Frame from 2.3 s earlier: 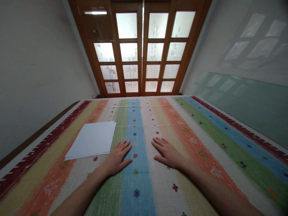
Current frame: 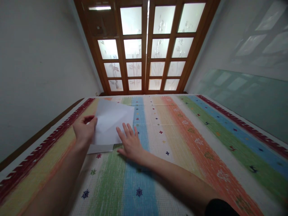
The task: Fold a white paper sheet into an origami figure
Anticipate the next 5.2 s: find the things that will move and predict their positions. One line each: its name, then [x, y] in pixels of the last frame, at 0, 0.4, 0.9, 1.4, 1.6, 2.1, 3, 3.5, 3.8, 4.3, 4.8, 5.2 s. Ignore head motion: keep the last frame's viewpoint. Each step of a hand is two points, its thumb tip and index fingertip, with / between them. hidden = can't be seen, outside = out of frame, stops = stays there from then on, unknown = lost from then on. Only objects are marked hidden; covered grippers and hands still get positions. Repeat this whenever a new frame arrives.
white paper sheet: [112, 122] [142, 137] [147, 142] [147, 146] [148, 147] [147, 147] [145, 112] [151, 150] [150, 146] [148, 137] stops
left hand: [96, 118]/[94, 117] [126, 134]/[123, 130] [146, 166]/[146, 145] [144, 159]/[141, 139] [139, 148]/[136, 132] [135, 138]/[134, 128] [126, 118]/[125, 116] [133, 157]/[139, 157] [132, 157]/[138, 155] [133, 145]/[135, 138] [144, 148]/[144, 138] [144, 148]/[143, 138]
right hand: [117, 152]/[116, 129] [143, 154]/[138, 140] [143, 165]/[144, 146] [147, 141]/[149, 127] [149, 136]/[151, 124] [153, 131]/[154, 125] [172, 109]/[172, 109] [170, 156]/[163, 148] [169, 154]/[162, 150] [163, 138]/[161, 134] [161, 137]/[159, 134] [160, 138]/[159, 135]

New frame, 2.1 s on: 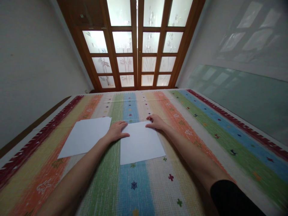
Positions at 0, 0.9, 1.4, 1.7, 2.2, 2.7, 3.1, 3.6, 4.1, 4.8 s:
white paper sheet: [141, 142] [137, 107] [144, 144] [143, 141] [141, 132] [142, 133] [142, 133] [144, 132] [147, 130] [140, 133]
left hand: [129, 135]/[128, 125] [117, 114]/[117, 113] [127, 153]/[133, 152] [126, 153]/[131, 151] [126, 141]/[128, 134] [138, 143]/[138, 134] [137, 143]/[136, 133] [141, 141]/[140, 130] [138, 142]/[141, 131] [135, 140]/[135, 130]
right hand: [146, 126]/[147, 120] [163, 102]/[163, 103] [163, 148]/[156, 141] [161, 147]/[155, 143] [156, 132]/[154, 129] [154, 132]/[152, 128] [153, 132]/[152, 130] [153, 132]/[152, 130] [133, 142]/[133, 128] [144, 137]/[144, 127]

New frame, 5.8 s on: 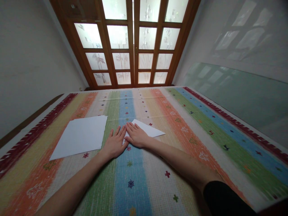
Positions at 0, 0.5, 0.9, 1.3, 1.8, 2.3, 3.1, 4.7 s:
white paper sheet: [144, 129] [135, 131] [137, 131] [137, 131] [135, 132] [135, 132] [143, 136] [136, 133]
right hand: [124, 137]/[125, 126] [138, 137]/[137, 126] [149, 136]/[147, 126] [148, 138]/[150, 124] [143, 130]/[143, 120] [141, 125]/[140, 126] [154, 122]/[151, 124] unknown

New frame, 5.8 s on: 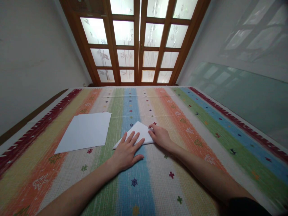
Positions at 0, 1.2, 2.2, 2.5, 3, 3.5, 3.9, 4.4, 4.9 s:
right hand: [150, 131]/[149, 129] [147, 131]/[147, 128] [141, 126]/[139, 124] [142, 125]/[139, 124] [142, 124]/[139, 123] [142, 125]/[139, 124] [142, 125]/[139, 124] [144, 126]/[140, 124] [136, 150]/[139, 133]

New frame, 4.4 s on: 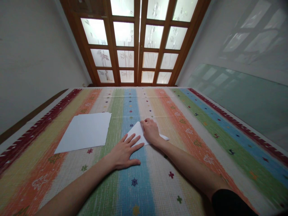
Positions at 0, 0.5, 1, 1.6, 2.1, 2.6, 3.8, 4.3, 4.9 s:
white paper sheet: [139, 133] [138, 132] [142, 134] [142, 133] [143, 134] [144, 134] [140, 134] [139, 135] [144, 131]
right hand: [144, 126]/[140, 124] [136, 150]/[139, 133] [145, 150]/[150, 133] [141, 169]/[143, 141] [148, 170]/[149, 143] [151, 164]/[156, 141] [146, 141]/[147, 127] [146, 142]/[148, 126] [129, 146]/[130, 129]

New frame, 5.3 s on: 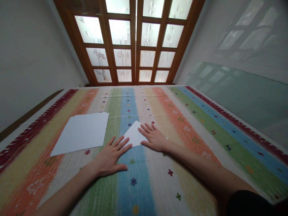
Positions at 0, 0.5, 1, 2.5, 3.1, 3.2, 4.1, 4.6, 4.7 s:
right hand: [140, 144]/[138, 129] [156, 138]/[152, 128] [163, 134]/[160, 125] [154, 139]/[150, 129] [147, 137]/[145, 123] [142, 132]/[142, 118] [135, 124]/[135, 120] [137, 125]/[134, 120] [137, 125]/[134, 123]

